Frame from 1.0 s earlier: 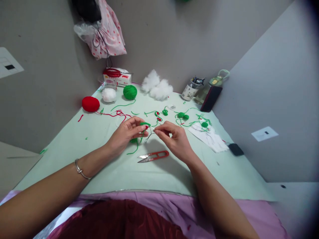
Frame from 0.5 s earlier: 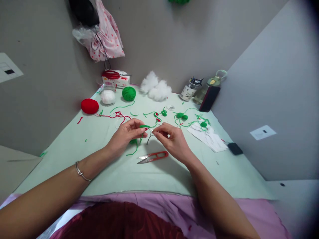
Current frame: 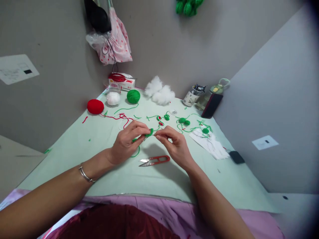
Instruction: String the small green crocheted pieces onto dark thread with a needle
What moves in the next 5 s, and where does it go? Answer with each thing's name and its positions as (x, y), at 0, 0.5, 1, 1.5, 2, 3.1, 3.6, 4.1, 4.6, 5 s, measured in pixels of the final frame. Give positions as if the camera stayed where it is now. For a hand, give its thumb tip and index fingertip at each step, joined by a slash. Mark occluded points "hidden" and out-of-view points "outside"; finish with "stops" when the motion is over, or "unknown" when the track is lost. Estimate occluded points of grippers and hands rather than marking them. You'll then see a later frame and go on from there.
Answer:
small green and red crocheted piece: (150, 133) (152, 133) (152, 133) (149, 132) (150, 137) (146, 135) (143, 132) (141, 129) hidden hidden
needle with dark thread: (154, 134) (156, 133) (156, 133) (153, 131) hidden (175, 127) (223, 115) (243, 115) (203, 115) (205, 116)
left hand: (145, 134)/(152, 134) (147, 133)/(151, 130) (153, 133)/(151, 132) (152, 132)/(149, 133) (153, 135)/(150, 136) (150, 136)/(145, 134) (147, 133)/(142, 131) (144, 131)/(140, 128) (145, 133)/(147, 129) (155, 131)/(158, 131)
right hand: (158, 136)/(155, 138) (158, 134)/(155, 136) (158, 134)/(154, 134) (157, 136)/(153, 131) (154, 137)/(151, 135) (185, 124)/(185, 128) (225, 115)/(223, 121) (240, 113)/(238, 119) (203, 113)/(205, 119) (206, 113)/(208, 119)

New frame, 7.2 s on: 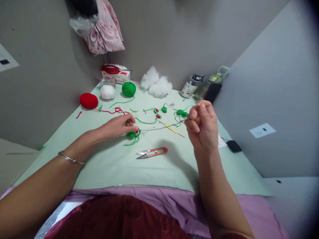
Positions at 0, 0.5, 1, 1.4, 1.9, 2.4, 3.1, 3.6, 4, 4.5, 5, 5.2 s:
small green and red crocheted piece: (137, 133) (136, 132) (140, 124) (143, 125) (143, 125) (140, 125) (143, 127) (140, 122) (141, 125) (149, 132) (146, 130) (146, 130)
needle with dark thread: (200, 104) (168, 115) (153, 125) (149, 127) (149, 128) (147, 129) (147, 130) (148, 128) (148, 130) (151, 128) (185, 110) (189, 111)
left hand: (138, 130)/(135, 127) (138, 135)/(137, 131) (143, 125)/(140, 123) (147, 127)/(143, 125) (146, 128)/(143, 126) (140, 126)/(142, 126) (144, 128)/(144, 127) (145, 124)/(139, 123) (144, 128)/(139, 128) (151, 133)/(149, 133) (149, 133)/(146, 131) (148, 132)/(145, 131)
right hand: (200, 103)/(198, 108) (169, 116)/(169, 118) (155, 126)/(154, 128) (152, 129)/(151, 132) (152, 131)/(152, 135) (148, 132)/(150, 137) (145, 132)/(148, 137) (151, 131)/(156, 139) (150, 133)/(155, 140) (152, 125)/(153, 130) (184, 108)/(187, 113) (187, 110)/(189, 114)

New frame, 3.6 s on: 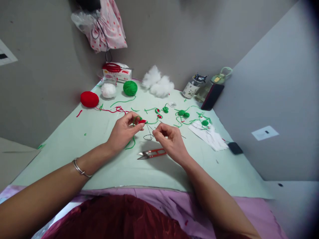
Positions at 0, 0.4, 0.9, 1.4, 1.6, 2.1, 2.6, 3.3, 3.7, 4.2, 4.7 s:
small green and red crocheted piece: (142, 122) (143, 125) (151, 132) (149, 130) (148, 130) (148, 129) (148, 129) (143, 128) (143, 128) (144, 128) (148, 127)
needle with dark thread: (151, 128) (150, 130) (154, 128) (188, 110) (191, 112) (190, 114) (155, 126) (158, 118) (154, 126) stops
left hand: (147, 124)/(141, 123) (146, 128)/(141, 128) (153, 134)/(151, 133) (151, 133)/(148, 132) (150, 132)/(147, 131) (150, 130)/(146, 130) (151, 130)/(150, 124) (145, 120)/(144, 124) (146, 120)/(142, 123) (146, 122)/(143, 123) (147, 126)/(149, 125)
right hand: (154, 132)/(159, 140) (152, 133)/(158, 140) (154, 125)/(155, 130) (187, 109)/(190, 113) (190, 110)/(192, 114) (188, 112)/(191, 116) (157, 123)/(156, 130) (162, 122)/(157, 117) (157, 127)/(155, 130) (157, 129)/(155, 133) (157, 128)/(156, 131)

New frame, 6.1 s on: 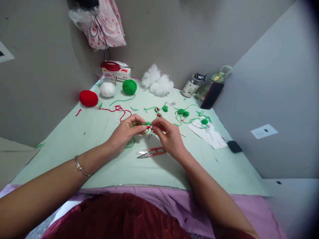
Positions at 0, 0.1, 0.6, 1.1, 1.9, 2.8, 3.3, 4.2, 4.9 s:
small green and red crocheted piece: (148, 126) (147, 125) (146, 128) (142, 124) (145, 124) (153, 121) (148, 123) (145, 127) (147, 124)
needle with dark thread: (152, 125) (151, 125) (149, 128) (227, 98) (151, 126) (156, 125) (153, 124) (181, 114) (152, 127)
left hand: (149, 126)/(145, 124) (149, 126)/(145, 124) (151, 130)/(147, 129) (145, 125)/(142, 123) (147, 122)/(142, 122) (139, 114)/(134, 125) (148, 123)/(146, 123) (146, 128)/(139, 126) (148, 125)/(142, 125)
right hand: (154, 127)/(152, 128) (154, 127)/(151, 129) (152, 127)/(149, 131) (221, 100)/(216, 107) (155, 127)/(152, 133) (154, 124)/(155, 126) (153, 126)/(149, 124) (185, 111)/(183, 116) (155, 127)/(152, 131)

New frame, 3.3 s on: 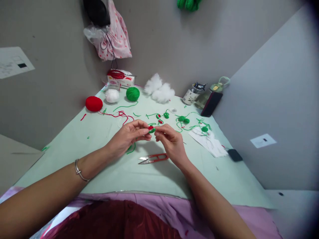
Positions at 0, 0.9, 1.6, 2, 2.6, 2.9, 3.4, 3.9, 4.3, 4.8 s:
small green and red crocheted piece: (151, 129) (148, 134) (150, 131) (150, 131) (151, 133) (152, 134) (154, 134) stops
needle with dark thread: (155, 131) (183, 122) (154, 134) (154, 133) (156, 133) (157, 134) (158, 134) (159, 135) stops
left hand: (151, 130)/(149, 129) (148, 134)/(142, 132) (150, 131)/(144, 131) (150, 132)/(145, 132) (150, 134)/(147, 132) (151, 135)/(149, 133) (152, 135)/(149, 133) (151, 136)/(149, 134) (153, 139)/(150, 137) (153, 137)/(150, 134)
right hand: (155, 133)/(152, 130) (186, 120)/(184, 124) (158, 134)/(154, 138) (158, 134)/(155, 140) (158, 134)/(155, 135) (158, 134)/(156, 136) (160, 134)/(158, 135) (160, 135)/(158, 136) (158, 138)/(157, 139) (157, 137)/(157, 137)

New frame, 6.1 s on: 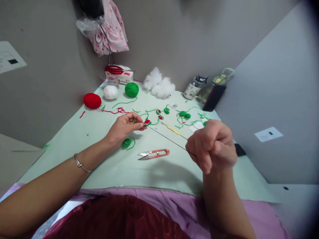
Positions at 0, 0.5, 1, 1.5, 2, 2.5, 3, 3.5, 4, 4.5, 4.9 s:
small green and red crocheted piece: (147, 123) (151, 124) (153, 126) (158, 123) (150, 130) (148, 126) (145, 122) (146, 124) (145, 123) (146, 127) (146, 126)
needle with dark thread: (213, 147) (155, 126) (156, 126) (161, 124) (154, 128) (156, 126) (151, 126) (151, 127) (151, 128) (151, 129) (149, 132)
left hand: (146, 124)/(141, 122) (149, 126)/(145, 124) (152, 130)/(149, 130) (150, 130)/(147, 131) (151, 131)/(149, 127) (150, 129)/(147, 126) (147, 124)/(144, 123) (148, 126)/(144, 124) (148, 126)/(143, 125) (151, 131)/(146, 130) (144, 127)/(147, 127)
right hand: (204, 140)/(193, 142) (155, 126)/(154, 128) (154, 126)/(157, 132) (160, 123)/(162, 128) (152, 129)/(153, 133) (158, 126)/(154, 123) (155, 129)/(152, 133) (155, 130)/(153, 135) (155, 130)/(153, 136) (154, 132)/(153, 136) (149, 133)/(150, 134)

